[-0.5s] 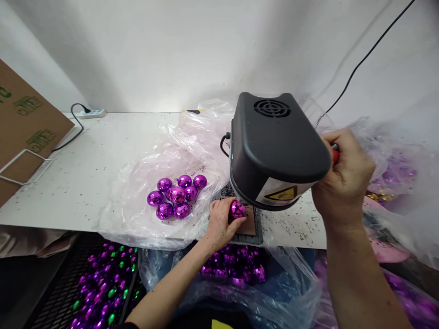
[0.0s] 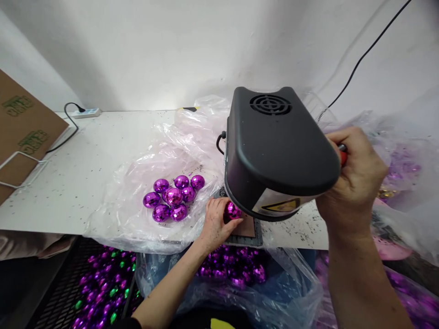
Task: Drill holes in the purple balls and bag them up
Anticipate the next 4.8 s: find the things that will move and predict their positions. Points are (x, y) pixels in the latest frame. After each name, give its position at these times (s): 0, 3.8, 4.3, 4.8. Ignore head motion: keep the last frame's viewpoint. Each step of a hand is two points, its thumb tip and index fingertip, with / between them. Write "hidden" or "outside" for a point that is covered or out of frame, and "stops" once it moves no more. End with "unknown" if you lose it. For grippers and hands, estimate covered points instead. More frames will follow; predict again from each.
purple mirror ball: (174, 196) (176, 199) (217, 222) (232, 210)
left hand: (241, 217)/(236, 202) (164, 192)/(179, 189) (210, 216)/(217, 211) (239, 217)/(232, 201)

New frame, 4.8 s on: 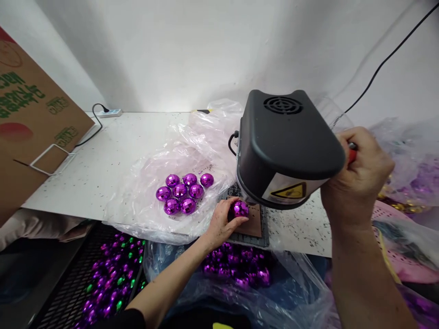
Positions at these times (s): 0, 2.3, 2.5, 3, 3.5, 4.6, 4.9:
red-handled drill press lever: (352, 153) hidden (313, 243) (309, 243) (305, 241) (301, 238) (297, 235)
left hand: (247, 216)/(241, 199) (255, 218)/(249, 203) (253, 217)/(248, 202) (254, 217)/(249, 203) stops

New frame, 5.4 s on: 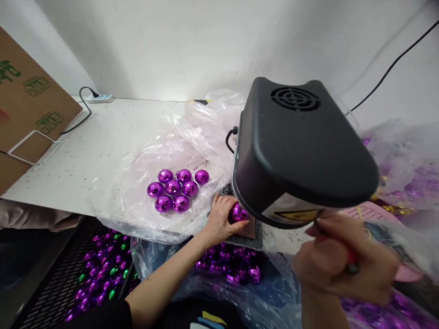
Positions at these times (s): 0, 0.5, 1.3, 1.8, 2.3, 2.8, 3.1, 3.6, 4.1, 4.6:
purple mirror ball: (239, 213) (215, 239) (216, 250) hidden hidden hidden hidden hidden hidden hidden
purple mirror ball: (201, 177) (201, 177) (201, 177) (201, 177) (204, 178) (214, 202) (226, 207) (236, 210) (238, 212) (239, 208)
red-handled drill press lever: (346, 256) (370, 162) stops
left hand: (250, 222)/(244, 205) (208, 222)/(224, 231) (207, 232)/(220, 240) (213, 248)/(216, 241) (205, 174)/(203, 172) (211, 197)/(218, 193) (228, 205)/(229, 200) (240, 219)/(240, 201) (238, 220)/(240, 202) (245, 217)/(241, 202)
right hand: (329, 219)/(314, 214) (336, 142)/(332, 156) (332, 143)/(335, 156) (328, 154)/(328, 149) (334, 154)/(332, 155) (333, 145)/(333, 158) (333, 144)/(332, 159) (338, 140)/(334, 159) (334, 141)/(330, 156) (336, 144)/(330, 160)

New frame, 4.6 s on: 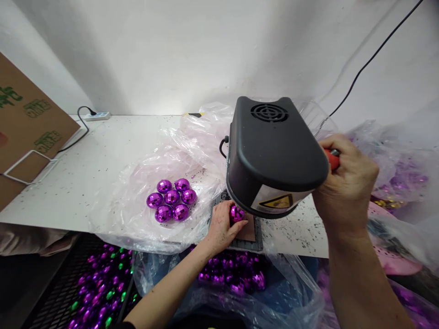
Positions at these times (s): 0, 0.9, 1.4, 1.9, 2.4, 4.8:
red-handled drill press lever: (333, 160) (335, 155) (334, 158) (345, 174) (314, 246) hidden
left hand: (243, 220)/(238, 206) (245, 222)/(244, 211) (246, 222)/(245, 209) (245, 222)/(242, 207) (246, 222)/(244, 212) (220, 292)/(220, 268)
right hand: (307, 146)/(306, 160) (302, 145)/(316, 168) (302, 150)/(308, 167) (308, 164)/(314, 180) (287, 231)/(290, 229) unknown

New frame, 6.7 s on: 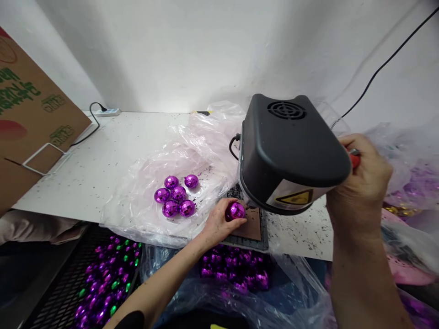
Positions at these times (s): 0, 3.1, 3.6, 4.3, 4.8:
purple mirror ball: (191, 182) (191, 182) (191, 182) (217, 187) (234, 207)
left hand: (245, 218)/(239, 202) (234, 294)/(231, 257) (202, 202)/(206, 194) (211, 179)/(220, 178) (239, 212)/(235, 198)

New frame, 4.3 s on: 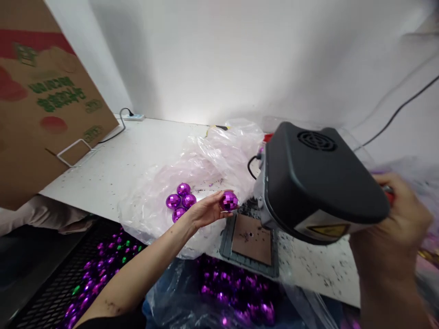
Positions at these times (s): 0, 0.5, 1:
purple mirror ball: (228, 201) (245, 224) (253, 231)
left hand: (225, 193)/(233, 193) (250, 231)/(246, 215) (260, 242)/(257, 224)

